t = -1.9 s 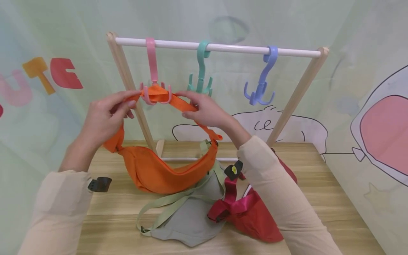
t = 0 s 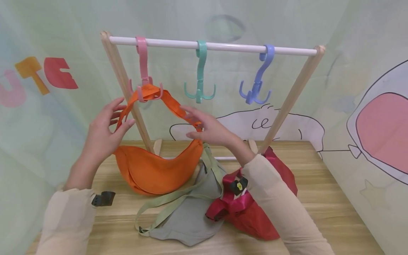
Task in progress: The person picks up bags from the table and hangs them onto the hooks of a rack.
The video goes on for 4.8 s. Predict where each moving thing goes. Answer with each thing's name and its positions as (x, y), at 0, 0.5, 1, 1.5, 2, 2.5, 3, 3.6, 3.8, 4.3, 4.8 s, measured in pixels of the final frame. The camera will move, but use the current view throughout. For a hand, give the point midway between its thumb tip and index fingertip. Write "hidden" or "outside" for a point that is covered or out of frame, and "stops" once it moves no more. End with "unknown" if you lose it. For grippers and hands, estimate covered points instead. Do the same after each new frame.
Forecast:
left hand: (124, 111) (124, 114) (125, 124) (135, 137) (144, 147) (157, 159) (165, 174) (169, 188) (170, 190) (171, 194) (172, 196)
right hand: (177, 121) (183, 127) (187, 132) (190, 141) (189, 149) (186, 156) (181, 170) (177, 182) (178, 185) (180, 190) (181, 192)

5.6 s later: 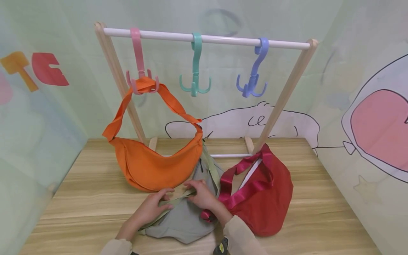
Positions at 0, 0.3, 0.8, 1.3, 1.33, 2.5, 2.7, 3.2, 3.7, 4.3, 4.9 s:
left hand: (168, 197) (167, 198) (166, 197) (166, 194) (166, 194) (159, 185) (157, 183) (153, 182) (152, 180) (153, 178) (156, 180)
right hand: (179, 191) (180, 191) (180, 191) (180, 190) (181, 190) (182, 188) (183, 188) (185, 187) (188, 186) (191, 179) (196, 172)

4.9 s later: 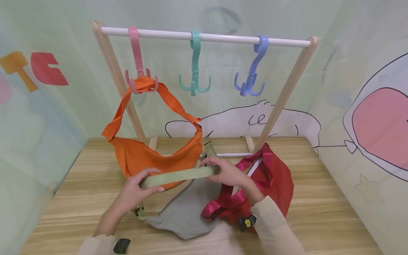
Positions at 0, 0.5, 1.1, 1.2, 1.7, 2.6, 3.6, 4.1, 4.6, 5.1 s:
grey bag with green strap: (188, 210) (188, 209) (189, 207) (189, 206) (190, 204) (191, 202) (191, 199) (191, 198) (191, 196) (190, 194)
left hand: (156, 180) (154, 177) (153, 175) (152, 174) (150, 171) (150, 169) (147, 164) (147, 160) (146, 156) (147, 150)
right hand: (196, 171) (198, 167) (200, 164) (200, 163) (201, 159) (204, 159) (205, 155) (206, 151) (206, 146) (207, 142)

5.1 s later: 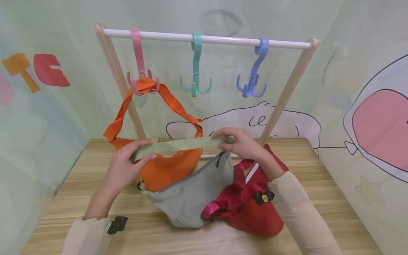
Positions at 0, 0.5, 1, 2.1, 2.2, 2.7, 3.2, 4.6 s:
grey bag with green strap: (191, 195) (192, 194) (192, 192) (191, 188) (191, 187) (190, 186) (190, 182) (190, 171)
left hand: (148, 151) (150, 146) (152, 142) (155, 131) (156, 130) (158, 126) (161, 120) (163, 107)
right hand: (208, 143) (209, 137) (208, 133) (210, 123) (211, 122) (213, 120) (215, 115) (217, 102)

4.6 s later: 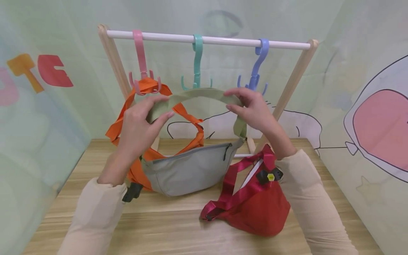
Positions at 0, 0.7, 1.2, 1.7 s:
grey bag with green strap: (191, 170) (191, 167) (192, 164) (193, 161)
left hand: (164, 107) (167, 97) (168, 90) (171, 87)
right hand: (218, 102) (220, 94) (221, 86) (221, 84)

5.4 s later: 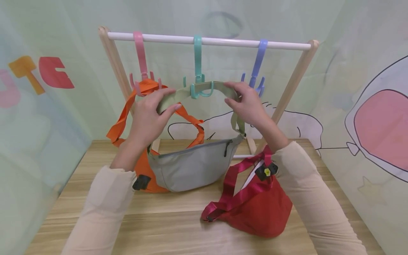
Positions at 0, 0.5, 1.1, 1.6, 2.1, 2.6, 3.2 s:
left hand: (171, 100) (170, 101) (170, 102) (171, 103) (171, 106) (169, 108) (168, 108)
right hand: (217, 93) (215, 95) (216, 97) (216, 99) (216, 101) (216, 104) (216, 105)

